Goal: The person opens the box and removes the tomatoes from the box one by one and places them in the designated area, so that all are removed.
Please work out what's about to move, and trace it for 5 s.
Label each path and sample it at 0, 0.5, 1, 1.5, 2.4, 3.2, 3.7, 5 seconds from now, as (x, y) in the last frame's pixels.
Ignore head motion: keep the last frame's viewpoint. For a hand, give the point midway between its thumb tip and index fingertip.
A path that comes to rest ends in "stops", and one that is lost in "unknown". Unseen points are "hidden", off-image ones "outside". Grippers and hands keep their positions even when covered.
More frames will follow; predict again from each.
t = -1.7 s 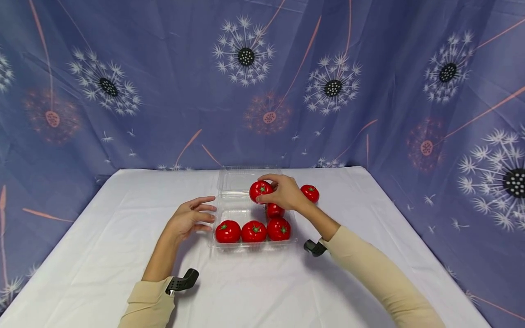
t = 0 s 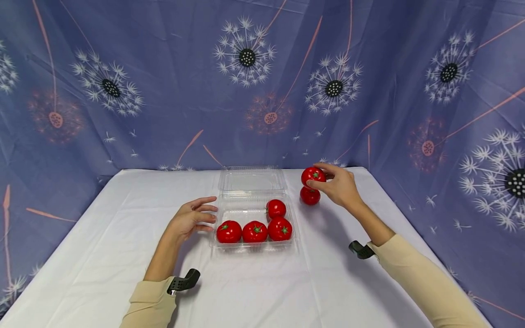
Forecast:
red tomato: (313, 178) (330, 179) (336, 188) (333, 194) stops
right hand: (313, 174) (331, 174) (337, 182) (336, 188) (336, 189) (336, 190) (335, 190) (300, 181)

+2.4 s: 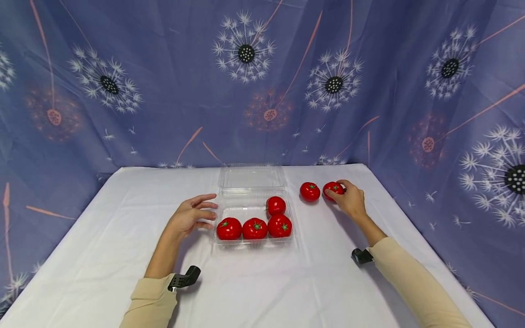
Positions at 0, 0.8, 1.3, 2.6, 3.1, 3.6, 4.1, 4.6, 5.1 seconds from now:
right hand: (336, 186) (336, 187) (335, 187) (299, 178) (275, 193) (269, 200) (267, 204) stops

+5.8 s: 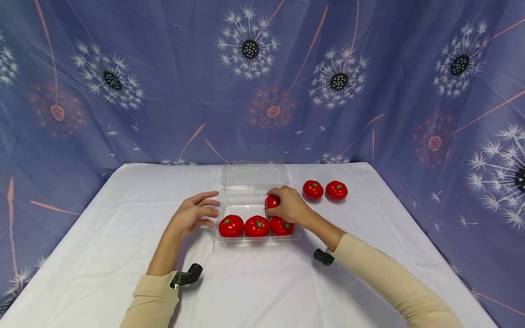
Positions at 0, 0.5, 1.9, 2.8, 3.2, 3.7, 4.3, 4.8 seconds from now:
red tomato: (274, 203) (273, 199) (286, 188) (301, 187) (306, 190) (315, 195) (318, 200) (320, 206)
right hand: (267, 204) (266, 197) (281, 188) (296, 186) (302, 188) (312, 194) (316, 198) (318, 204)

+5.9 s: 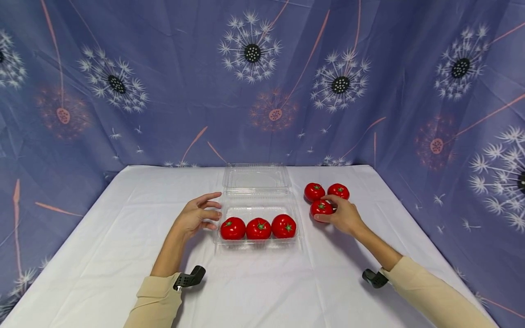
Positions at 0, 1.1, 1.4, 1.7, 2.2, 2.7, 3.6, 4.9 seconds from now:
right hand: (321, 209) (320, 208) (321, 209) (321, 208) (323, 201) (307, 196) (252, 209) (229, 225)

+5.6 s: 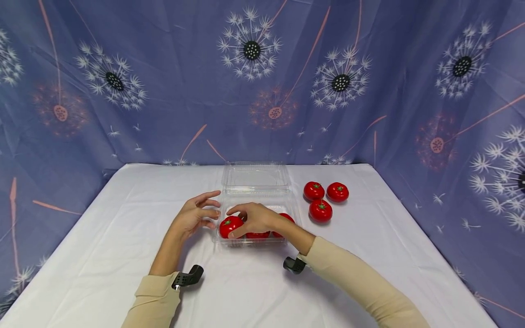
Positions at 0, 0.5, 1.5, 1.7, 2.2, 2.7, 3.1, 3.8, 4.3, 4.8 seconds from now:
red tomato: (231, 228) (231, 228) (231, 228) (231, 228) (231, 228) (231, 228) (231, 226) (231, 222) (232, 217) (239, 211)
right hand: (226, 228) (225, 229) (225, 229) (225, 230) (226, 230) (225, 230) (225, 228) (226, 225) (227, 218) (234, 209)

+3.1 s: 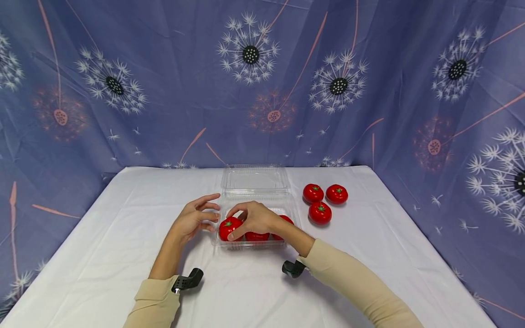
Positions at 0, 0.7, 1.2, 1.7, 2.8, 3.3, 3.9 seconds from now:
red tomato: (231, 229) (230, 224) (232, 220) (238, 213) (277, 203) (302, 200) (335, 195)
right hand: (225, 231) (226, 227) (227, 221) (233, 211) (273, 202) (300, 197) (333, 193)

